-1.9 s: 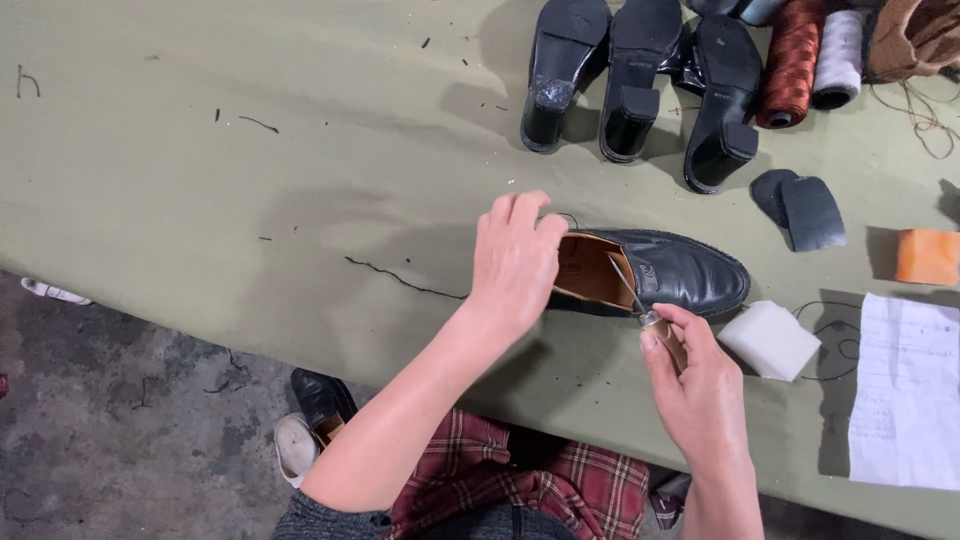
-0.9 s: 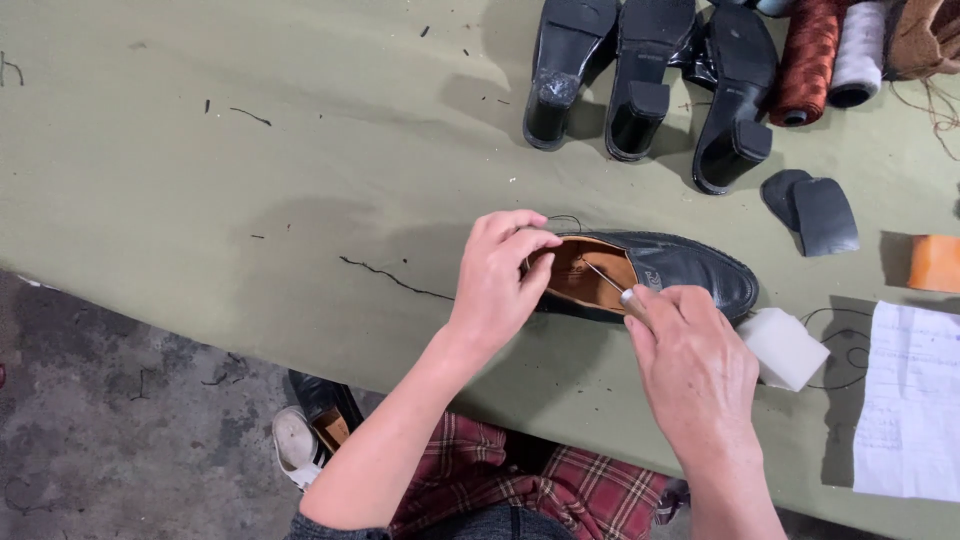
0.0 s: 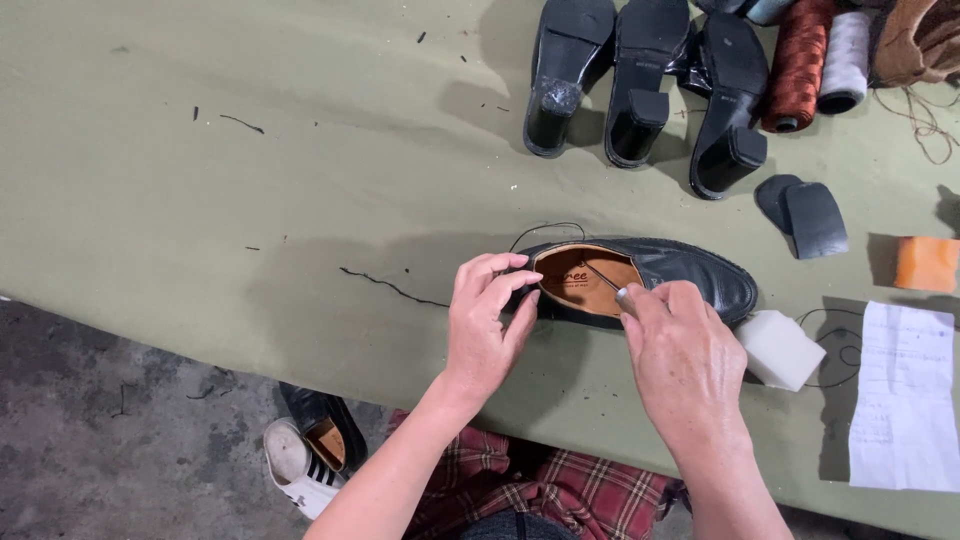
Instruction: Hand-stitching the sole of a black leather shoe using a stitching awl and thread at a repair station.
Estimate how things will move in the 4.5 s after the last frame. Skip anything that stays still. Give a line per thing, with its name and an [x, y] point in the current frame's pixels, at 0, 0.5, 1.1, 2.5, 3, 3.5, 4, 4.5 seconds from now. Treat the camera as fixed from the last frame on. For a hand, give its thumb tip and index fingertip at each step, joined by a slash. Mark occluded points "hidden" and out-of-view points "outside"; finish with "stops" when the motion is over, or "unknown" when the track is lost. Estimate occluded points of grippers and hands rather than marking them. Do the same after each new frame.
black leather loafer: [630, 282] [626, 284] [628, 284] [638, 352] [633, 343] stops
wooden-handled stitching awl: [626, 297] [618, 297] [645, 306] [657, 387] stops
long black thread: [405, 294] [405, 294] [405, 294] [405, 294] [405, 294] [445, 304] [448, 308] [457, 307]
left hand: [534, 292]/[537, 279] [527, 290]/[531, 279] [513, 268]/[527, 244] [592, 423]/[579, 403] [570, 317]/[594, 334] [580, 313]/[579, 334] [560, 347]/[566, 360] [556, 363]/[560, 373]
right hand: [627, 316]/[633, 296] [621, 316]/[625, 294] [644, 328]/[655, 296] [605, 379]/[622, 380] stops

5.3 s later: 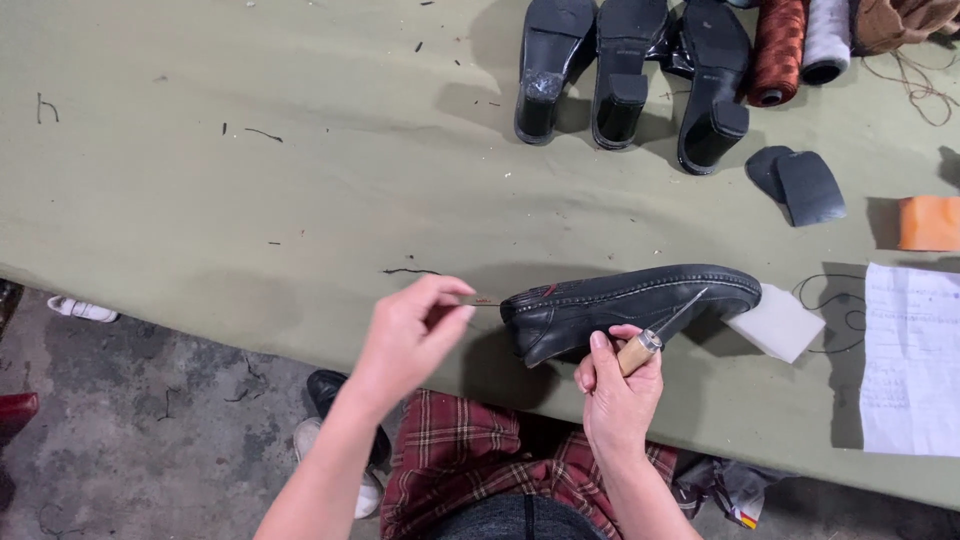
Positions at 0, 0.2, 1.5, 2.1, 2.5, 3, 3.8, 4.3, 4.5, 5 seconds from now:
black leather loafer: [624, 306] [624, 306] [627, 307] [627, 304] [630, 302] [630, 292] [630, 271] [618, 258] [617, 257] [613, 268]
wooden-handled stitching awl: [650, 342] [649, 341] [647, 340] [646, 337] [646, 336] [644, 323] [642, 310] [623, 297] [622, 299] [597, 297]
long black thread: [447, 285] [437, 291] [423, 286] stops
left hand: [467, 311]/[473, 299] [414, 304]/[420, 292] [532, 293]/[536, 310] [552, 303]/[548, 305] [556, 301]/[552, 307] [557, 304]/[557, 295] [546, 275]/[550, 260] [526, 244]/[521, 263] [528, 242]/[529, 259] [517, 235]/[512, 230]
right hand: [598, 336]/[614, 335] [599, 336]/[614, 335] [597, 335]/[613, 335] [596, 333]/[615, 334] [598, 331]/[614, 331] [596, 315]/[612, 310] [591, 310]/[604, 303] [596, 310]/[607, 286] [596, 313]/[605, 292] [580, 317]/[599, 285]

